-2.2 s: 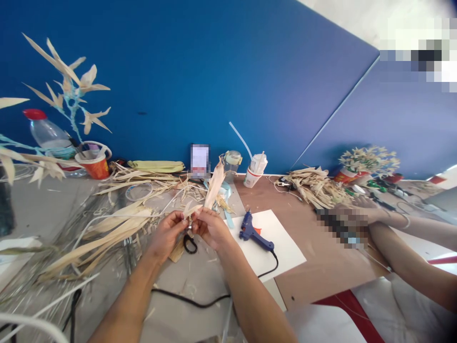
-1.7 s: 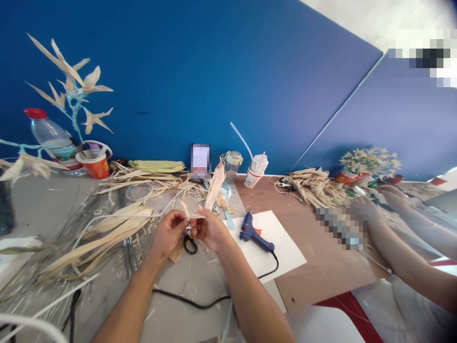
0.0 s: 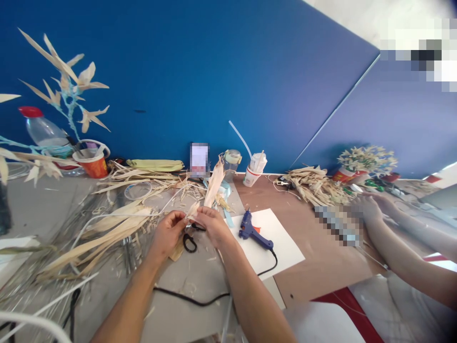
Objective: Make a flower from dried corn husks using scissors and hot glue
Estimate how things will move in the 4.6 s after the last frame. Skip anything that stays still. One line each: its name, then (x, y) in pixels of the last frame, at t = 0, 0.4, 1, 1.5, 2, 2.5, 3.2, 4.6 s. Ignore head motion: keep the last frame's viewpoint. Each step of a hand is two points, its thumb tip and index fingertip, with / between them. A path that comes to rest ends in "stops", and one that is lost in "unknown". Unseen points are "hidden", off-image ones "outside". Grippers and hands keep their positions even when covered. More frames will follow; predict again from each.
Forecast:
corn husk flower on a wire stem: (191, 213) (194, 214) (195, 217) (182, 206) (175, 201) (180, 209) (185, 211) (185, 215)
blue hot glue gun: (253, 232) (253, 232) (253, 232) (253, 232) (253, 232) (253, 232) (256, 223) (214, 224)
left hand: (191, 218)/(187, 219) (193, 222)/(190, 221) (196, 225)/(193, 224) (184, 215)/(179, 212) (177, 212)/(173, 209) (178, 214)/(175, 209) (183, 216)/(179, 211) (185, 217)/(182, 213)
right hand: (192, 214)/(194, 217) (194, 213)/(198, 218) (193, 214)/(198, 219) (204, 201)/(201, 207) (204, 202)/(204, 202) (251, 218)/(249, 216) (262, 232)/(259, 221) (214, 233)/(209, 239)

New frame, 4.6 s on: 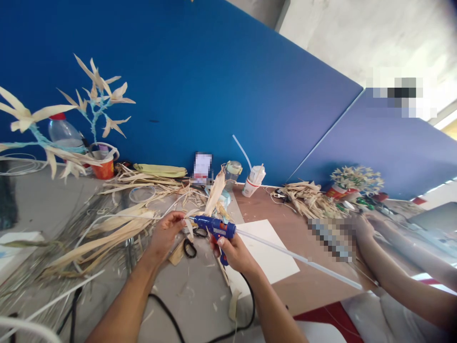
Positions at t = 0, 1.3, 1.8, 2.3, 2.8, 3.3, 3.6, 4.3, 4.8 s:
corn husk flower on a wire stem: (189, 219) (190, 221) (191, 221) (190, 221) (185, 215) (185, 217) (185, 218) (184, 215) (182, 211)
blue hot glue gun: (217, 229) (219, 227) (220, 228) (220, 225) (223, 224) (212, 225) (209, 225) (207, 230) (237, 231)
right hand: (217, 236)/(211, 244) (218, 233)/(218, 247) (222, 234)/(219, 246) (223, 231)/(217, 244) (226, 232)/(213, 237) (210, 234)/(204, 239) (205, 234)/(203, 238) (204, 240)/(204, 243) (235, 239)/(238, 233)

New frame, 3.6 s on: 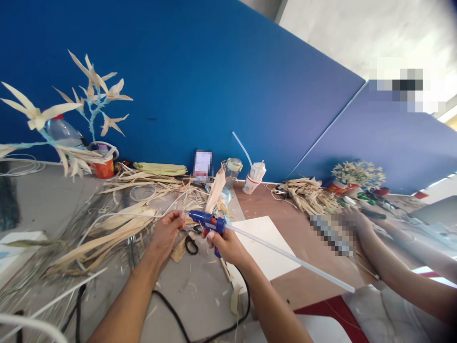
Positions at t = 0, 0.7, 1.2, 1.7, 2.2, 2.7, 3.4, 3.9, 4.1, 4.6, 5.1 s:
corn husk flower on a wire stem: (186, 215) (185, 212) (182, 208) (188, 209) (192, 216) (193, 220) (199, 221) stops
blue hot glue gun: (210, 222) (208, 227) (238, 228) (241, 234) (245, 237) stops
left hand: (188, 215)/(185, 215) (187, 215)/(182, 214) (189, 218)/(182, 215) (191, 221)/(187, 218) (192, 223)/(188, 219) (192, 223)/(188, 221) (198, 226)/(193, 224) (200, 229)/(195, 229) (200, 229)/(195, 229) (199, 227)/(195, 225) (199, 226)/(194, 225)
right hand: (206, 231)/(204, 235) (205, 237)/(205, 240) (236, 236)/(239, 230) (247, 240)/(244, 228) (201, 224)/(192, 220) (200, 224)/(189, 223) (206, 210)/(204, 217) (202, 217)/(202, 225) (202, 219)/(202, 226) (203, 219)/(204, 221) (202, 217)/(203, 220)

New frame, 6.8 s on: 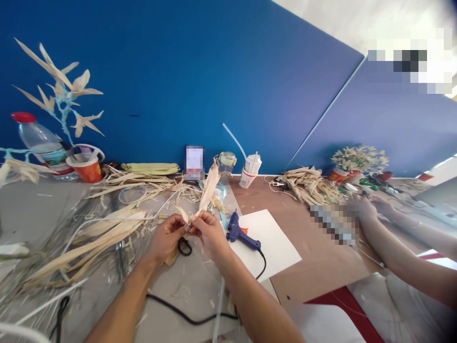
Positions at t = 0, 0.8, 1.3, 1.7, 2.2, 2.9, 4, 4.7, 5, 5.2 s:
corn husk flower on a wire stem: (188, 218) (189, 216) (191, 219) (192, 221) (194, 221) (188, 215) (197, 224) (192, 216) (161, 205) (161, 206)
left hand: (192, 226)/(186, 225) (188, 225)/(184, 223) (189, 224)/(185, 223) (191, 226)/(188, 227) (192, 228)/(191, 230) (186, 222)/(181, 221) (195, 233)/(193, 233) (189, 224)/(185, 223) (167, 212)/(160, 210) (167, 212)/(160, 212)
right hand: (191, 217)/(195, 224) (208, 206)/(201, 212) (204, 206)/(193, 222) (193, 220)/(196, 224) (193, 224)/(195, 225) (209, 205)/(211, 215) (199, 217)/(199, 222) (214, 202)/(209, 205) (206, 207)/(207, 215) (190, 226)/(184, 226)

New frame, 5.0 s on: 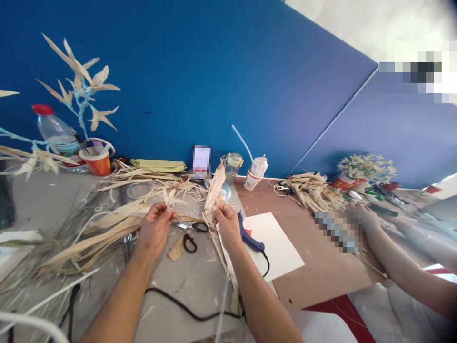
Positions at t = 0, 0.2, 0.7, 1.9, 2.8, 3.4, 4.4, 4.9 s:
corn husk flower on a wire stem: (169, 201) (170, 202) (172, 203) (176, 213) (158, 204) (180, 209) (170, 206) (184, 214)
small rectangular corn husk piece: (176, 250) (176, 250) (176, 254) (195, 220) (205, 219) (200, 221) stops
left hand: (175, 208)/(168, 207) (175, 208)/(168, 208) (178, 211)/(170, 210) (195, 221)/(193, 218) (173, 206)/(168, 215) (196, 222)/(191, 224) (189, 214)/(185, 218) (196, 224)/(189, 215)
right hand: (213, 206)/(213, 213) (197, 223)/(191, 223) (180, 245)/(175, 248) (196, 219)/(202, 219) (204, 215)/(209, 217) (201, 215)/(205, 217) (207, 214)/(210, 212) (197, 223)/(201, 228)

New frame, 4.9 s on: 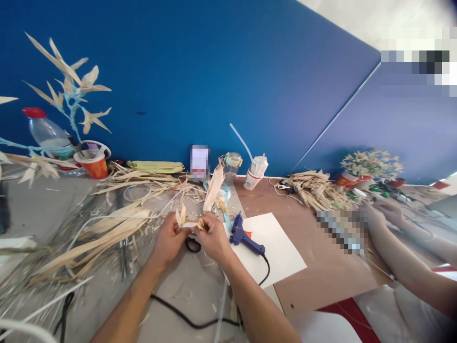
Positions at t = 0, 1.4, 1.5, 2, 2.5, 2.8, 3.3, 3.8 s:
corn husk flower on a wire stem: (181, 217) (176, 212) (179, 214) (180, 214) (181, 214) (181, 215) (178, 215) (163, 222)
small rectangular corn husk piece: (195, 225) (200, 222) (199, 223) (194, 224) (194, 224) (193, 226) (191, 225) (177, 232)
left hand: (193, 227)/(186, 218) (194, 224)/(191, 222) (195, 225)/(193, 223) (194, 227)/(189, 228) (195, 228)/(193, 229) (196, 231)/(196, 231) (196, 230)/(196, 232) (184, 230)/(177, 237)
right hand: (194, 227)/(198, 231) (198, 220)/(200, 217) (196, 221)/(199, 219) (194, 221)/(196, 220) (192, 225)/(194, 219) (190, 226)/(192, 222) (189, 225)/(190, 221) (206, 213)/(208, 215)

